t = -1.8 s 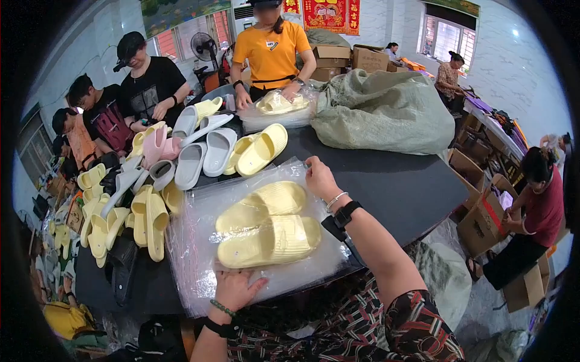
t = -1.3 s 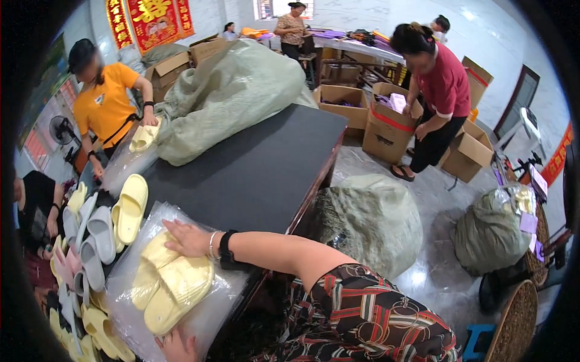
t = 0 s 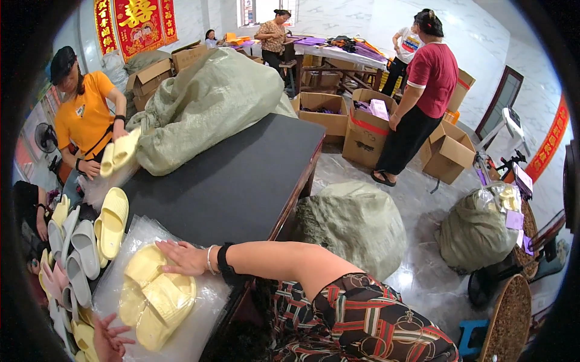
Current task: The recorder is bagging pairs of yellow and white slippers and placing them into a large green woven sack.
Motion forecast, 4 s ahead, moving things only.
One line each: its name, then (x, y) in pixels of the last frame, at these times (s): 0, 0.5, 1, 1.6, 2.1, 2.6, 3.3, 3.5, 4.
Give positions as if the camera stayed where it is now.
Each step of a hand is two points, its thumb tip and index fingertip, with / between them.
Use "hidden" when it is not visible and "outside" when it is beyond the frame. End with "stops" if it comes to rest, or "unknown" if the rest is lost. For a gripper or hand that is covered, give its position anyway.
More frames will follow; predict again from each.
pair of yellow slippers: (156, 297) (156, 297) (156, 297) (156, 297) (161, 291) (148, 302) (101, 350) hidden (114, 318)
left hand: (94, 313)/(112, 316) (105, 309)/(115, 312) (105, 329)/(115, 329) (142, 331)/(133, 311) (156, 299)/(150, 283) (146, 305)/(141, 291) (131, 335)/(126, 323) (127, 326)/(125, 312) (114, 320)/(109, 302)

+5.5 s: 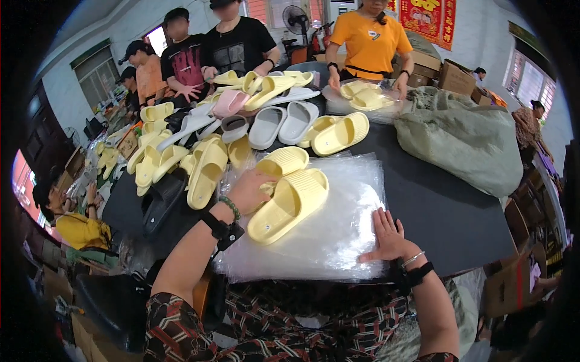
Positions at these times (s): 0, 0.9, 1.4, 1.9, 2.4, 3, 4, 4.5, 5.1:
pair of yellow slippers: (285, 193) (293, 191) (290, 191) (292, 186) (304, 169) (292, 203) (258, 197) stops
left hand: (270, 198)/(274, 181) (260, 191)/(259, 189) (259, 191)/(259, 179) (273, 178)/(265, 172) (274, 159)/(277, 154) (291, 196)/(282, 194) (246, 186)/(241, 183) (252, 210)/(252, 204) (244, 185)/(243, 183)
right hand: (361, 264)/(379, 214) (350, 260)/(367, 210) unknown

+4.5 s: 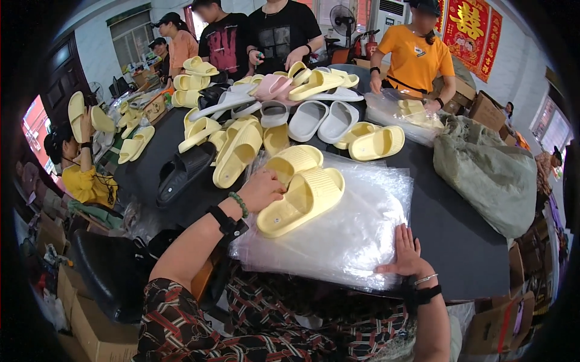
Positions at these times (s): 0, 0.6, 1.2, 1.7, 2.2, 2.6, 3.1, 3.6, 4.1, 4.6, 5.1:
pair of yellow slippers: (297, 188) (301, 188) (295, 188) (264, 89) (335, 120) (335, 120) (335, 120) (335, 120) (335, 120) (335, 120) hidden
left hand: (280, 199)/(282, 193) (280, 172)/(278, 170) (300, 182)/(287, 182) (218, 81)/(222, 74) (330, 254)/(339, 222) (329, 254)/(334, 229) (323, 254)/(329, 231) (331, 260)/(333, 239) (327, 264)/(328, 243) (337, 255)/(343, 233) (338, 257)/(341, 238)

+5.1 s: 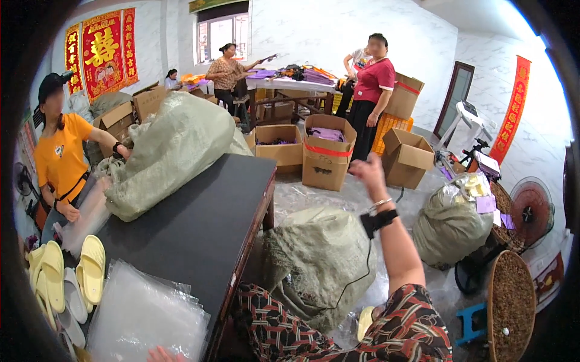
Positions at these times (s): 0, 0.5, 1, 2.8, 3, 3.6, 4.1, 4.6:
green woven sack: (319, 264) (319, 264) (311, 261) (315, 260) (308, 260) (305, 258) (309, 271) (309, 271)
right hand: (351, 165)/(361, 153) (313, 253)/(312, 251) (293, 285)/(295, 280) (336, 257)/(338, 252) (329, 251)/(331, 246) (328, 241)/(329, 235) (347, 248)/(347, 239) (356, 233)/(356, 228)

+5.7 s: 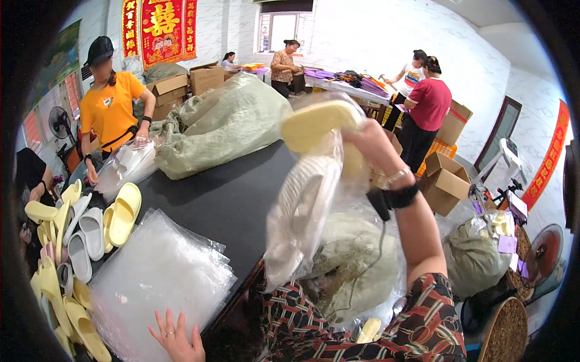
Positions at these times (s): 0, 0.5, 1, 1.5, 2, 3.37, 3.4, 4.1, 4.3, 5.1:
pair of yellow slippers: (324, 134) (213, 83) (243, 180) (248, 181) (254, 168) (138, 310) (138, 310) (150, 305) (148, 303) (143, 289)
clear plastic bag: (326, 131) (215, 78) (249, 183) (254, 185) (263, 170) (133, 316) (133, 316) (142, 311) (139, 309) (134, 295)
bagged pair of white slippers: (299, 215) (205, 169) (200, 204) stops
left hand: (195, 329)/(183, 314) (210, 337)/(196, 325) (211, 337)/(199, 325) (210, 339)/(197, 327) (211, 336)/(193, 324) outside/(113, 357) (116, 360)/(111, 355) (92, 309)/(105, 309) (82, 301)/(90, 292) (92, 321)/(102, 317)
right hand: (344, 135)/(349, 138) (225, 102)/(232, 96) (270, 211)/(247, 192) (255, 197)/(274, 194) (266, 131)/(266, 137) (179, 249)/(175, 243) (184, 252)/(181, 244) (192, 273)/(183, 256) (193, 266)/(182, 251) (200, 270)/(186, 252)

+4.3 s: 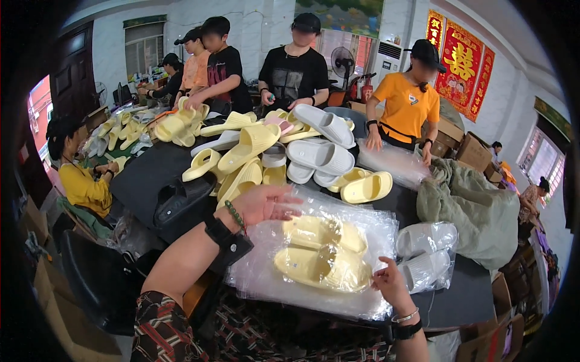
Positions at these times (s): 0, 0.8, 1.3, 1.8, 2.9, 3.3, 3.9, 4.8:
pair of yellow slippers: (324, 253) (334, 244) (333, 247) (338, 250) (343, 257) (315, 252) (275, 234) (338, 245)
clear plastic bag: (315, 248) (328, 240) (324, 243) (335, 248) (337, 253) (327, 253) (326, 255) (313, 252)
left hand: (284, 186)/(296, 192) (271, 202)/(280, 210) (257, 217)/(263, 218) (278, 250)/(301, 228) (337, 258)/(332, 252) (305, 255)/(297, 248) (257, 225)/(263, 218) (342, 244)/(330, 241)
right hand: (374, 276)/(380, 260) (375, 284)/(382, 264) (375, 287)/(376, 274) (379, 292)/(381, 279) (380, 229)/(383, 222) (388, 229)/(394, 223) (353, 296)/(366, 248) (344, 304)/(375, 267)

